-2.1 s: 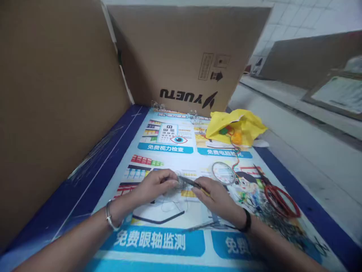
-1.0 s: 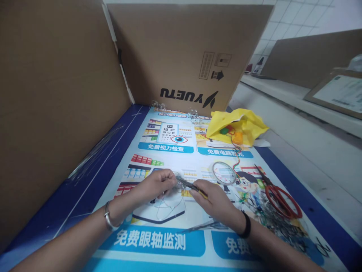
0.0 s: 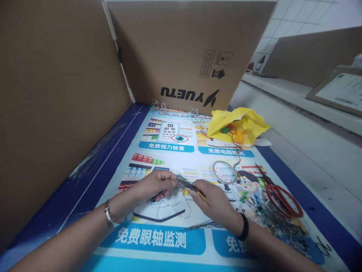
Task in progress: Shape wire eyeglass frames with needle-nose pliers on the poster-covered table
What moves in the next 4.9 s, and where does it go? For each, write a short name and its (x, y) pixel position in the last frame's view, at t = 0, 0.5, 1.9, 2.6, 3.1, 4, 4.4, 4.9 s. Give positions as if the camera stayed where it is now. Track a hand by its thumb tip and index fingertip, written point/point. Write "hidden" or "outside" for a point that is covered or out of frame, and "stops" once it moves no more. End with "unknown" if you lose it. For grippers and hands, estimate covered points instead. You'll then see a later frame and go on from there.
yellow-handled needle-nose pliers: (194, 189) (194, 189) (194, 189) (191, 204) (192, 200) (193, 189) stops
left hand: (179, 183)/(175, 188) (179, 183)/(176, 188) (178, 184)/(175, 188) (167, 207)/(173, 210) (169, 203)/(173, 204) (173, 188)/(173, 189) (174, 189)/(173, 189) (178, 183)/(174, 188)
right hand: (190, 191)/(192, 193) (190, 191)/(192, 193) (190, 192)/(194, 195) (189, 211)/(191, 205) (189, 207)/(194, 203) (192, 194)/(195, 191) stops

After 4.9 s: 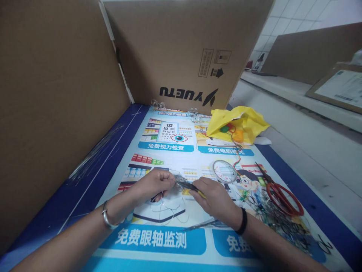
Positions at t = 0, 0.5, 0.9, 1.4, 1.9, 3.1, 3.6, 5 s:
yellow-handled needle-nose pliers: (194, 188) (193, 187) (193, 187) (194, 185) (195, 185) (198, 182) (195, 186) (207, 176)
bent silver wire frame: (174, 191) (174, 191) (176, 191) (176, 190) (177, 189) (179, 186) (184, 191) (180, 182)
left hand: (177, 183)/(174, 188) (175, 185)/(174, 189) (173, 186)/(173, 188) (173, 184)/(174, 186) (172, 184)/(172, 186) (176, 174)/(174, 181) (183, 189)/(183, 193) (177, 176)/(172, 184)
right hand: (191, 191)/(194, 191) (192, 191)/(196, 190) (193, 190)/(197, 190) (192, 189)/(193, 189) (193, 188)/(196, 187) (194, 184)/(196, 185) (189, 194)/(189, 191) (199, 178)/(199, 184)

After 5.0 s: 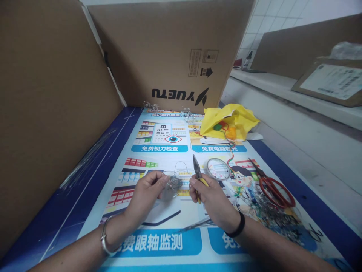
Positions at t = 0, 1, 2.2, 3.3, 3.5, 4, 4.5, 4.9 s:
yellow-handled needle-nose pliers: (199, 175) (198, 175) (193, 181) (189, 184) (190, 184) (193, 186) (190, 185) (193, 183)
bent silver wire frame: (173, 184) (172, 189) (176, 185) (178, 188) (177, 186) (168, 182) stops
left hand: (169, 177)/(165, 186) (173, 185)/(171, 191) (175, 183)/(169, 189) (176, 182)/(173, 188) (173, 180)/(170, 187) (156, 162)/(153, 167) stops
right hand: (191, 178)/(192, 184) (190, 180)/(192, 184) (185, 186)/(187, 189) (182, 190)/(184, 194) (185, 187)/(187, 193) (190, 190)/(196, 189) (187, 186)/(193, 188) (191, 188)/(195, 185)

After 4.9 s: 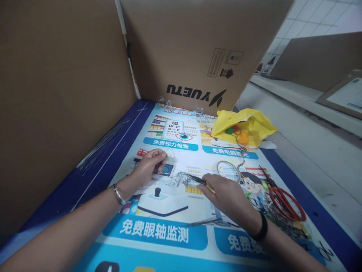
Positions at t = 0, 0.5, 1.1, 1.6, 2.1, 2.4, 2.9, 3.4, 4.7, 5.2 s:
yellow-handled needle-nose pliers: (203, 182) (204, 184) (203, 184) (196, 189) (196, 193) (205, 182) (209, 180) (204, 185) (209, 174) (204, 179)
bent silver wire frame: (178, 176) (178, 176) (177, 177) (178, 176) (178, 177) (179, 174) (181, 179) (182, 182) (180, 179) (179, 180)
left hand: (168, 154)/(165, 161) (168, 155)/(165, 161) (169, 155)/(166, 161) (165, 152)/(161, 158) (165, 152)/(162, 158) (169, 155)/(165, 161) (181, 168)/(176, 173) (186, 175)/(180, 179) (179, 168)/(171, 170) (178, 167)/(170, 170)
right hand: (201, 186)/(205, 184) (201, 186)/(204, 188) (200, 186)/(203, 186) (203, 188)/(199, 185) (202, 191)/(197, 189) (205, 184)/(204, 181) (205, 183)/(203, 186) (200, 188)/(201, 192) (204, 177)/(203, 174) (202, 183)/(202, 178)

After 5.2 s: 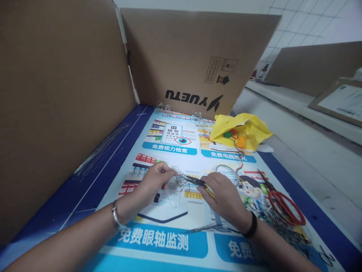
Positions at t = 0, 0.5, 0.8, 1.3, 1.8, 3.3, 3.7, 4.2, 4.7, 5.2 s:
left hand: (177, 171)/(169, 174) (178, 173)/(170, 176) (180, 174)/(171, 178) (180, 179)/(174, 180) (182, 178)/(176, 180) (180, 174)/(172, 175) (177, 170)/(168, 171) (182, 175)/(173, 176) stops

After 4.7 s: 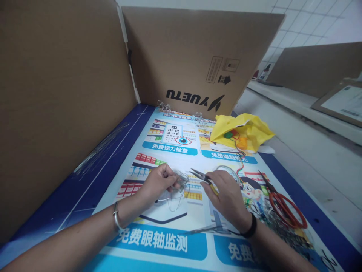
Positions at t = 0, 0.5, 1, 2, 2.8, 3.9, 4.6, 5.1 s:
yellow-handled needle-nose pliers: (207, 179) (200, 187) (199, 187) (198, 188) (197, 191) (204, 186) (198, 191) (197, 191)
left hand: (182, 177)/(173, 178) (183, 176)/(174, 179) (182, 178)/(176, 174) (184, 180)/(177, 179) (184, 185)/(178, 181) stops
right hand: (204, 184)/(205, 179) (197, 190)/(199, 187) (198, 190)/(201, 187) (199, 190)/(200, 186) (196, 194)/(202, 194) (202, 188)/(204, 185) (202, 192)/(201, 189) (201, 191)/(202, 191)

